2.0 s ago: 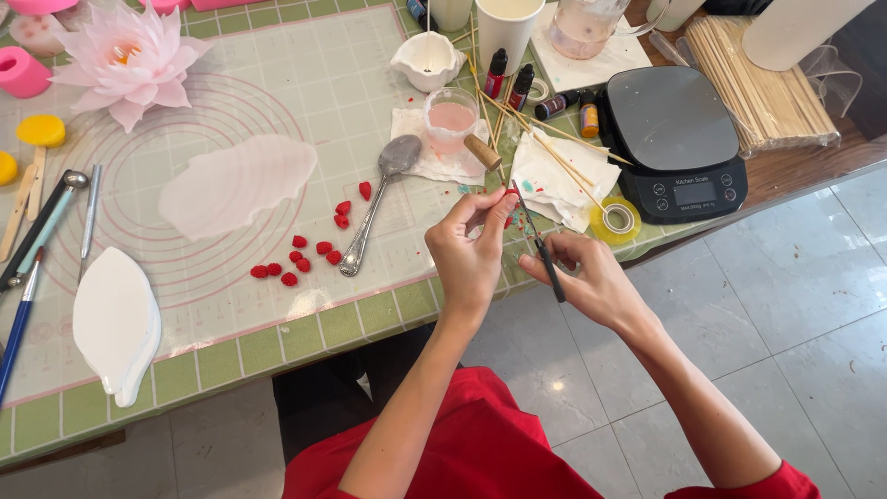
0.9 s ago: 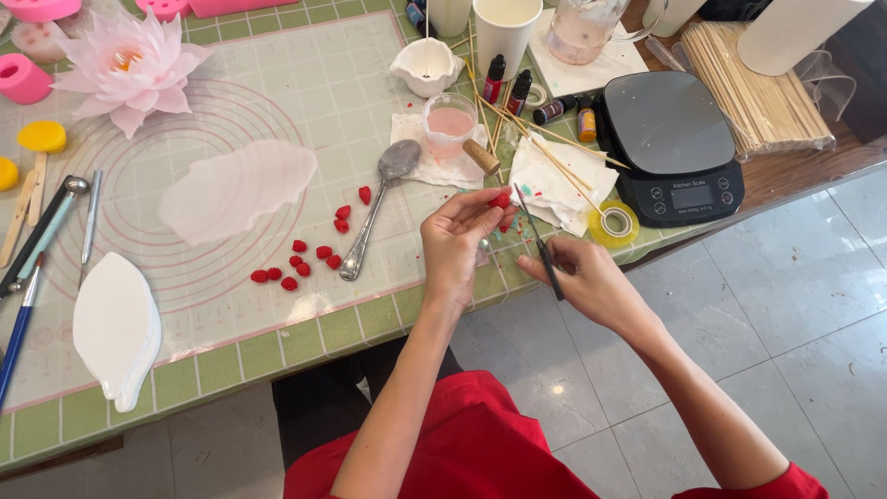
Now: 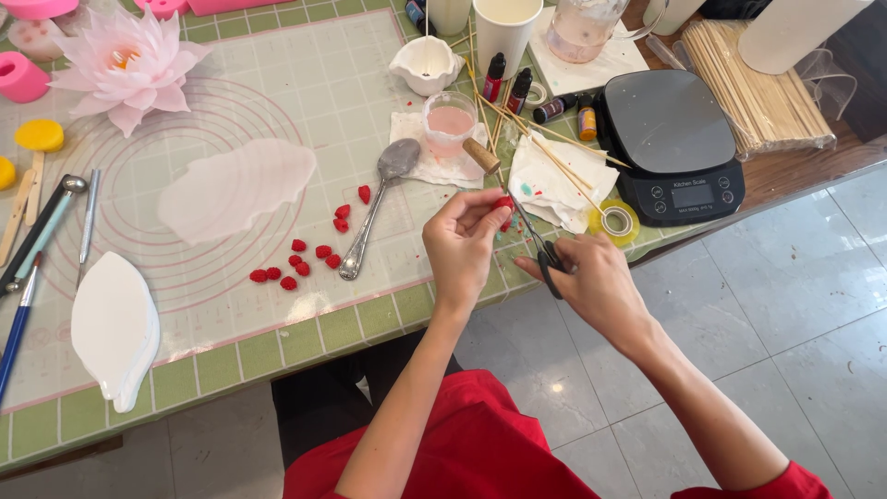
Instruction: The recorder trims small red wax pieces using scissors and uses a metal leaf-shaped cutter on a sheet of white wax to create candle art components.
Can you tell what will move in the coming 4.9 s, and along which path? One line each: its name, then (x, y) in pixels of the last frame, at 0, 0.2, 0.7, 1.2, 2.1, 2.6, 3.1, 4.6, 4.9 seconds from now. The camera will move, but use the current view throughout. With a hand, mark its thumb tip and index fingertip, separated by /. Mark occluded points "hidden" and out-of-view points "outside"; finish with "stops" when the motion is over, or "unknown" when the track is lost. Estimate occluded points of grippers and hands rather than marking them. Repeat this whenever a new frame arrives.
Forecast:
black-handled scissors: (541, 248) (544, 249) (541, 251) (543, 248) (532, 251) (534, 251) (530, 251) (516, 233) (501, 247)
left hand: (506, 208)/(500, 195) (505, 204)/(485, 187) (507, 207)/(492, 198) (499, 207)/(496, 194) (502, 203)/(485, 207) (493, 209)/(487, 209) (486, 212)/(482, 215) (293, 245)/(288, 225) (266, 315)/(237, 266)
right hand: (521, 267)/(566, 269) (520, 265)/(562, 273) (516, 271)/(568, 279) (521, 258)/(561, 282) (508, 269)/(558, 277) (508, 264)/(553, 274) (505, 269)/(560, 284) (513, 244)/(521, 237) (356, 237)/(327, 214)

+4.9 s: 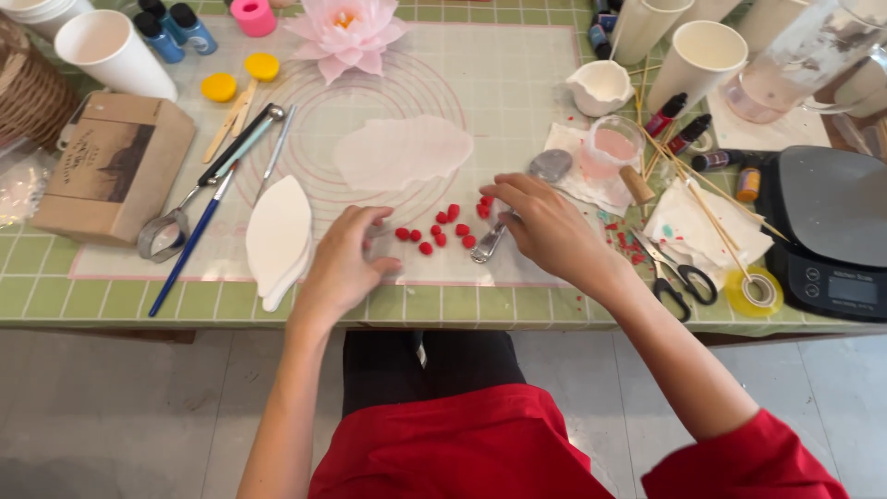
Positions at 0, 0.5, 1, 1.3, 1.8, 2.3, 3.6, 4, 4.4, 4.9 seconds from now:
black-handled scissors: (668, 270) (668, 270) (668, 270) (668, 270) (672, 280) (688, 258) (684, 283) (691, 277) (683, 273) (675, 268)
small red wax piece: hidden hidden hidden hidden (544, 210) (632, 218) (643, 221) (580, 214) (411, 219) hidden
bunch of red wax pieces: (442, 229) (443, 227) (453, 223) (460, 224) (444, 220) (444, 220) (444, 220) (444, 220) (444, 220) (458, 226)
left hand: (399, 264)/(389, 213) (423, 266)/(433, 204) (448, 247)/(450, 217) (451, 238)/(448, 222) (536, 217)/(546, 193) (633, 225)/(636, 211) (645, 227)/(647, 209) (583, 222)/(587, 206) (413, 217)/(409, 211) (448, 244)/(448, 208)
right hand: (504, 219)/(485, 190) (490, 217)/(463, 197) (460, 240)/(442, 199) (616, 239)/(616, 227) (672, 306)/(699, 289) (689, 286)/(690, 276) (668, 296)/(700, 324) (681, 300)/(715, 298) (682, 294)/(714, 271) (489, 234)/(470, 196)

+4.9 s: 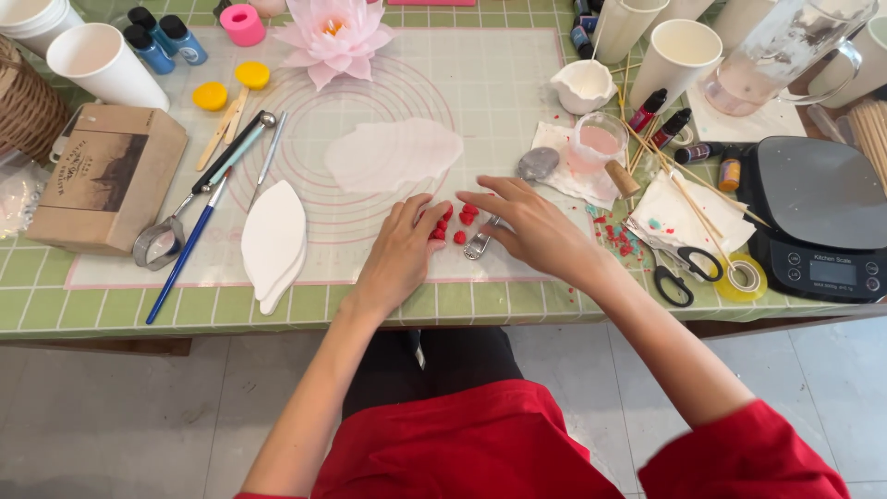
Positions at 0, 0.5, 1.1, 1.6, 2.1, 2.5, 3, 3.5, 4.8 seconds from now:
bunch of red wax pieces: (453, 223) (454, 226) (459, 224) (450, 198) (465, 211) (462, 198) (458, 178) (435, 152) outside
left hand: (443, 240)/(443, 205) (465, 252)/(452, 215) (445, 236)/(441, 218) (434, 221)/(420, 233) (419, 197)/(412, 214) (503, 179)/(491, 185) (393, 170)/(419, 153) (405, 123)/(422, 104) outside
right hand: (484, 229)/(465, 192) (473, 228)/(469, 214) (465, 236)/(458, 224) (458, 210)/(450, 201) (478, 198)/(449, 187) (497, 175)/(460, 179) (474, 150)/(447, 143) (483, 97)/(440, 109) outside

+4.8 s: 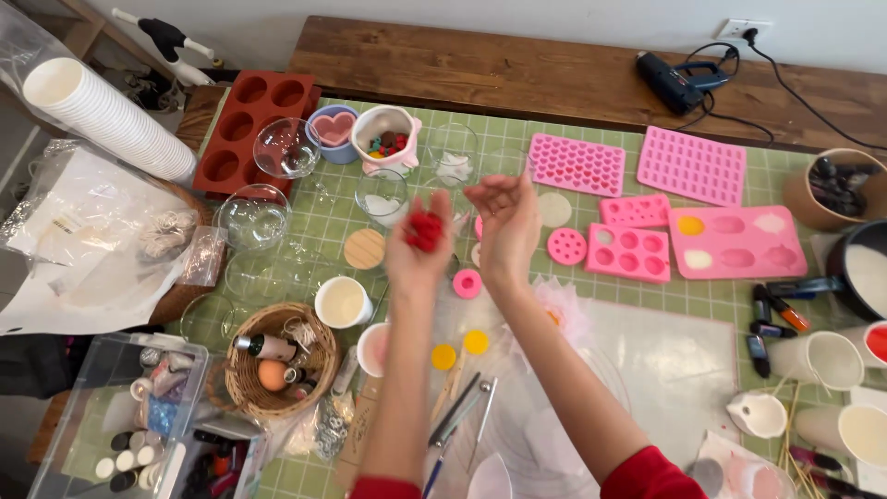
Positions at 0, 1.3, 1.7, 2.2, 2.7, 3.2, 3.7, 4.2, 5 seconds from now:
bunch of red wax pieces: (423, 230) (395, 184) hidden hidden hidden hidden hidden hidden hidden
metal leaf-shaped cutter: outside outside outside outside outside outside outside (554, 492) outside
left hand: (412, 214)/(418, 199) (441, 388)/(467, 369) outside/(399, 495) outside outside outside outside outside/(570, 498) outside
right hand: (529, 182)/(493, 188) (500, 436)/(478, 397) outside outside outside outside outside outside outside

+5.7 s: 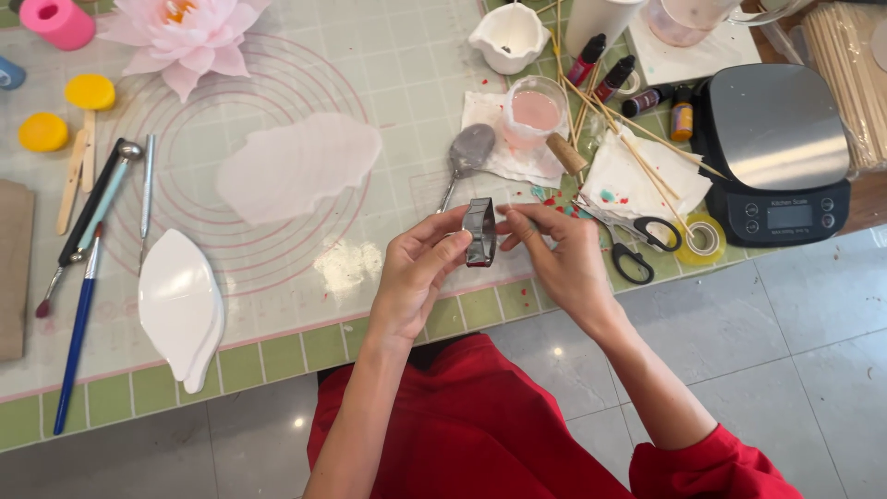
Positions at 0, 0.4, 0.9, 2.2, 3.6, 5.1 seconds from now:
metal leaf-shaped cutter: (480, 231) (453, 230) (457, 230) (436, 210) (471, 217) (371, 256)
left hand: (463, 238)/(470, 211) (432, 235)/(449, 206) (430, 234)/(447, 205) (428, 229)/(430, 170) (482, 236)/(476, 196) (376, 258)/(402, 201)
right hand: (510, 218)/(501, 209) (555, 177)/(555, 149) (575, 104)/(574, 92) (503, 169)/(490, 177) (497, 220)/(484, 211) (447, 264)/(435, 257)

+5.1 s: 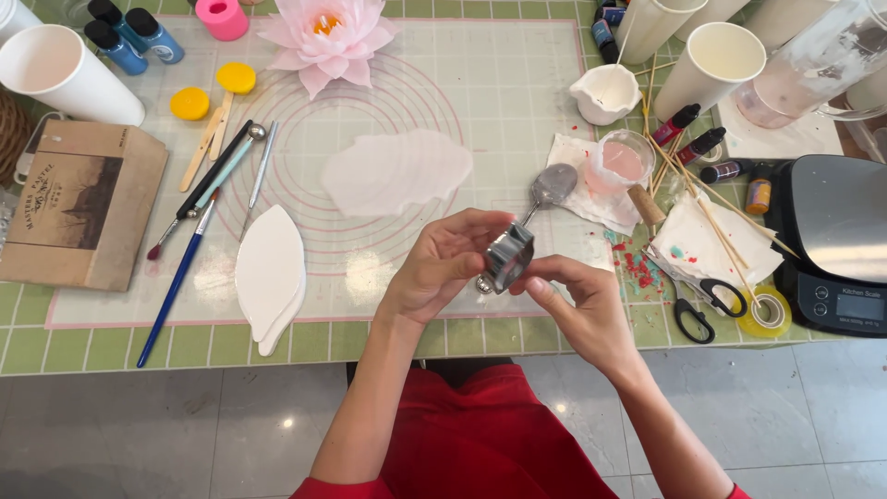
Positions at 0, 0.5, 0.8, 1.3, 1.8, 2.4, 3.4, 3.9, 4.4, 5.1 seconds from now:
metal leaf-shaped cutter: (507, 256) (545, 277) (501, 231) (538, 248) (556, 273) (565, 294) (558, 261) (559, 266) (545, 238) (567, 243)
left hand: (482, 263)/(509, 219) (533, 294)/(549, 254) (473, 218)/(514, 207) (511, 243)/(536, 215) (545, 283)/(560, 243) (554, 298)/(578, 268) (522, 257)/(557, 226) (535, 258)/(570, 233) (517, 231)/(559, 204) (548, 234)/(579, 213)
right hand: (530, 285)/(518, 276) (547, 295)/(535, 290) (604, 247)/(597, 243) (549, 261)/(564, 258) (566, 281)/(580, 284) (572, 307)/(573, 308) (590, 275)/(595, 247) (587, 272)/(596, 263) (608, 249)/(608, 237) (590, 249)/(600, 244)

